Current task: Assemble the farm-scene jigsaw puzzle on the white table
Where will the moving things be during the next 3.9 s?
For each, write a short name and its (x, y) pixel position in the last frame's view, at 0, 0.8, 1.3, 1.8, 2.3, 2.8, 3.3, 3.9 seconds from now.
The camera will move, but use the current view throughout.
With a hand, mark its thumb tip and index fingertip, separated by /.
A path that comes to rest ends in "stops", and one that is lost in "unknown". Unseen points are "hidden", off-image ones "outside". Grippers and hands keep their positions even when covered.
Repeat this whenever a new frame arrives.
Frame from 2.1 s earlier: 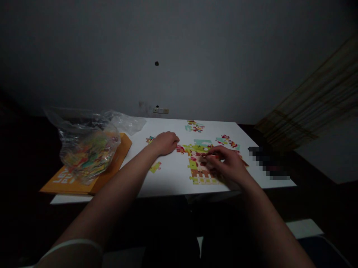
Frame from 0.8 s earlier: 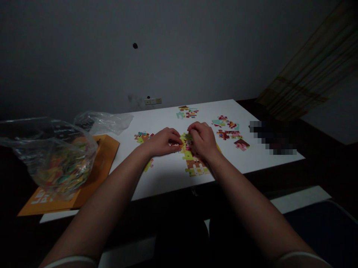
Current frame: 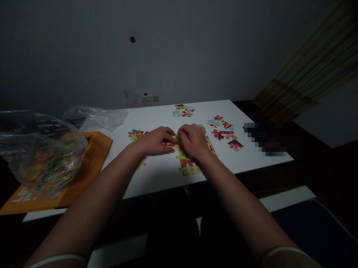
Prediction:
left hand: (172, 150)/(178, 145) (175, 151)/(174, 150) (171, 152)/(177, 141) (170, 154)/(174, 140) (173, 146)/(175, 138) (170, 139)/(175, 138) (167, 136)/(174, 138) (173, 146)/(176, 140)
right hand: (180, 132)/(178, 136) (180, 132)/(178, 136) (181, 131)/(179, 135) (178, 133)/(177, 137) (177, 136)/(176, 138) stops

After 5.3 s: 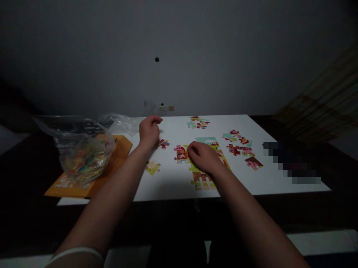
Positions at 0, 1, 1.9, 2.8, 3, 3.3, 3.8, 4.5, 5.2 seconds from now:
puzzle piece with teal overalls: hidden hidden hidden (159, 141) (160, 142) (160, 141) (158, 139) (182, 156) (184, 168)
green puzzle piece with brown path: (154, 143) (154, 143) (154, 143) (163, 147) (163, 148) (163, 148) (165, 145) hidden hidden
red and purple puzzle piece: (163, 144) (165, 143) (172, 140) stops
left hand: (156, 126)/(163, 123) (163, 147)/(166, 144) (150, 132)/(155, 130) (154, 145)/(164, 138) (154, 147)/(164, 138) (153, 147)/(164, 139) (156, 145)/(159, 137) (181, 155)/(182, 151) (182, 165)/(187, 164)
right hand: (190, 150)/(189, 153) (190, 150)/(189, 153) (190, 150)/(189, 154) (190, 150)/(189, 154) (190, 151)/(189, 154) (190, 151)/(189, 154) (190, 151)/(189, 154) (199, 138)/(197, 144) (197, 142)/(195, 146)

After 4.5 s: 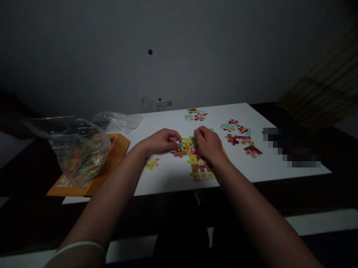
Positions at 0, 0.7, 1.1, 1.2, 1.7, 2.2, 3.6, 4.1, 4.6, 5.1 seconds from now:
puzzle piece with teal overalls: (180, 150) (183, 161) (185, 163) (185, 163) (184, 162) stops
left hand: (179, 149)/(180, 145) (181, 158)/(185, 157) (183, 160)/(186, 157) (184, 160)/(187, 156) (182, 159)/(185, 155) (182, 158)/(187, 156) (170, 137)/(171, 134) (159, 131)/(166, 128) (164, 149)/(167, 138) (162, 152)/(168, 144)
right hand: (196, 131)/(195, 137) (195, 134)/(193, 138) (194, 135)/(193, 140) (194, 135)/(193, 140) (193, 136)/(193, 140) (192, 137)/(192, 141) (192, 137)/(192, 142) stops

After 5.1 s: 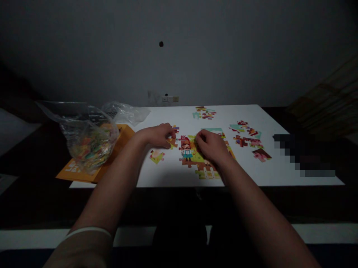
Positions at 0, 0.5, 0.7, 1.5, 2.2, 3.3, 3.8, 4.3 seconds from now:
green puzzle piece with brown path: (172, 142) (172, 143) (172, 144) (175, 159) stops
left hand: (168, 147)/(173, 139) (168, 149)/(173, 139) (167, 149)/(172, 139) (176, 158)/(176, 151) (176, 162)/(178, 155) (178, 162)/(180, 156) (180, 155)/(178, 151) (184, 149)/(178, 144)

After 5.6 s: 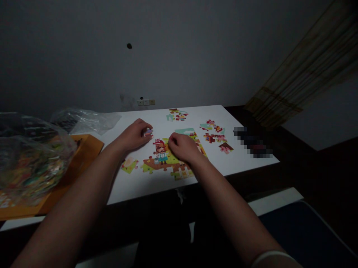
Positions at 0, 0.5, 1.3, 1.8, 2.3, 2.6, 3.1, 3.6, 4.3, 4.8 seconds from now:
red and purple puzzle piece: (148, 132) (148, 132) (148, 135) (149, 146) (150, 150) (150, 151) (148, 148) (151, 144) stops
left hand: (152, 136)/(153, 130) (150, 132)/(151, 128) (146, 131)/(151, 128) (148, 142)/(154, 135) (149, 147)/(157, 138) (151, 149)/(158, 140) (150, 146)/(155, 138) (151, 143)/(155, 137) (152, 143)/(157, 140) (152, 140)/(155, 139)

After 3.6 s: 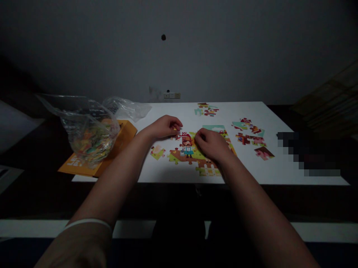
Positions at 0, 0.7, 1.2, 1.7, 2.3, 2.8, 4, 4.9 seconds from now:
red and purple puzzle piece: (177, 136) (177, 139) (177, 137) (176, 135) (178, 135) hidden (173, 137) (167, 138)

